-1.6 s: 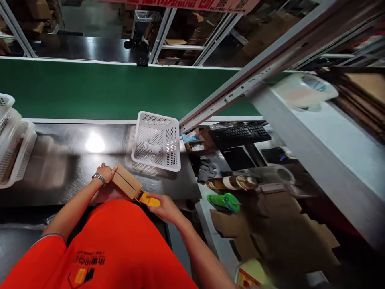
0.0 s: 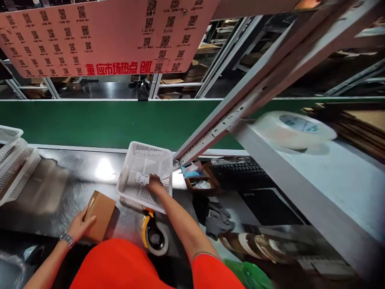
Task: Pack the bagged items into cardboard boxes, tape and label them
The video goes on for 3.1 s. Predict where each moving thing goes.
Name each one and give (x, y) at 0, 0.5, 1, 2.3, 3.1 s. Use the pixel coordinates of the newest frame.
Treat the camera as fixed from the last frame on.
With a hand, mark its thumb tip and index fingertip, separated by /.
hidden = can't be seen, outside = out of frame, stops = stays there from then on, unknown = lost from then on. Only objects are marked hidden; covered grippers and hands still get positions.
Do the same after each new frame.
small sealed cardboard box: (99, 216) (102, 205) (101, 196) stops
white shipping label: (143, 179) (141, 179) (112, 196) (136, 236) outside
left hand: (95, 215)/(94, 208) (98, 208)/(95, 209) (117, 208)/(115, 210) (143, 262)/(136, 257) outside
right hand: (149, 185)/(149, 177) (137, 177)/(138, 183) (115, 210)/(112, 209) outside/(142, 275) outside

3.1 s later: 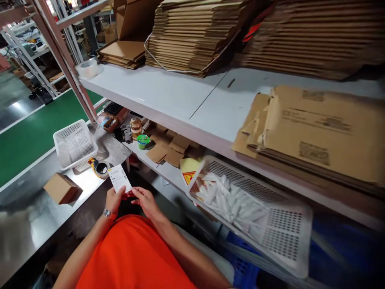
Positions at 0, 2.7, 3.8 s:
small sealed cardboard box: (62, 189) (62, 189) (70, 187)
white shipping label: (120, 179) (102, 179) (68, 185)
left hand: (128, 186)/(126, 188) (106, 188)/(106, 192) (72, 188)/(70, 180)
right hand: (131, 188)/(129, 190) (97, 188)/(101, 189) (77, 186)/(79, 187)

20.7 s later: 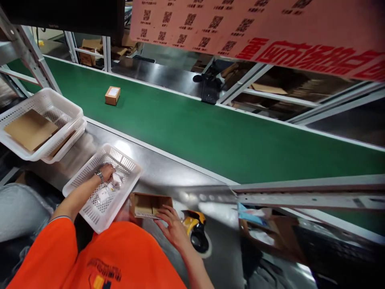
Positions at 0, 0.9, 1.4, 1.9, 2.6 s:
open cardboard box: (151, 206) (159, 207) (158, 208) (154, 212) (147, 211)
bunch of small bagged items: (115, 179) (158, 216) (156, 222) (156, 223) (143, 211)
left hand: (113, 177)/(114, 175) (150, 208)/(151, 206) (149, 211)/(154, 208) (144, 221)/(156, 219) (123, 191)/(129, 186)
right hand: (157, 219)/(154, 216) (163, 220)/(163, 214) (164, 227)/(162, 213) (163, 222)/(158, 220) (158, 232)/(160, 233)

